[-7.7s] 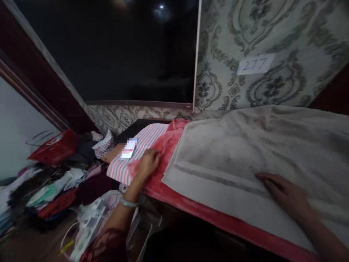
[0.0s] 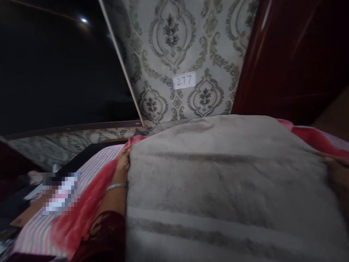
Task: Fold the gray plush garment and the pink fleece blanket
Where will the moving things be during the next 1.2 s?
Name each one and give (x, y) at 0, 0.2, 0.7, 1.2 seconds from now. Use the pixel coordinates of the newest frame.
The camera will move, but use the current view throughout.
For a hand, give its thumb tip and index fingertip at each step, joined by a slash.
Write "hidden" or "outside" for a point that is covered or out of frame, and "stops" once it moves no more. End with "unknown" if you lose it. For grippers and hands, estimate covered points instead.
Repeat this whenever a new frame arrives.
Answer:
gray plush garment: (224, 182) (210, 180) (205, 171) (208, 176)
left hand: (133, 148)/(130, 147) (131, 148)/(130, 147) (164, 154)/(163, 149) (159, 148)/(159, 149)
right hand: (319, 153)/(313, 154) (324, 154)/(314, 153) (263, 155)/(259, 149) (268, 152)/(264, 152)

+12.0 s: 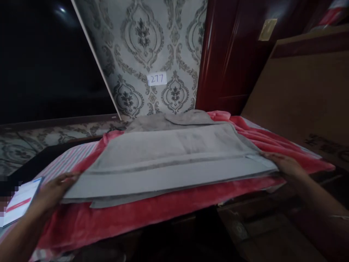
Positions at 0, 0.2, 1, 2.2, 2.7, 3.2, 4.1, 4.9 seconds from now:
gray plush garment: (172, 154) (175, 160) (181, 156) (177, 155) (187, 152) (173, 151) (176, 147) (173, 146)
left hand: (83, 176)/(83, 179) (88, 185)/(88, 185) (95, 180)/(95, 178) (162, 146)/(163, 139) (121, 140)/(122, 139) unknown
right hand: (263, 148)/(263, 153) (262, 163)/(261, 163) (250, 162)/(250, 163) (193, 148)/(188, 142) unknown

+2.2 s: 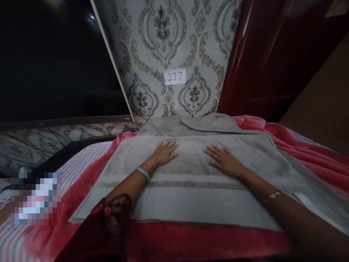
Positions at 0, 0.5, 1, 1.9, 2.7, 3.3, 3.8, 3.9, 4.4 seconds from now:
gray plush garment: (194, 166) (204, 162) (189, 161) (192, 156) (188, 154) (184, 155) (185, 155) (185, 156) (182, 152)
left hand: (176, 154)/(177, 145) (134, 141)/(135, 140) unknown

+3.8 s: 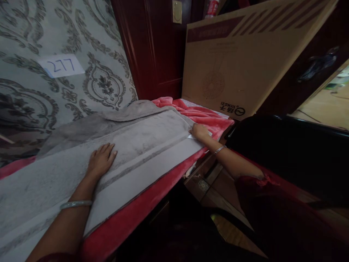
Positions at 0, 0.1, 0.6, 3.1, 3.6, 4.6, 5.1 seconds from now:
gray plush garment: (120, 154) (120, 156) (117, 153) (145, 151) (145, 152) (138, 158) (131, 157)
left hand: (114, 152)/(113, 145) (114, 152)/(113, 145) (115, 152)/(113, 145) outside outside outside outside

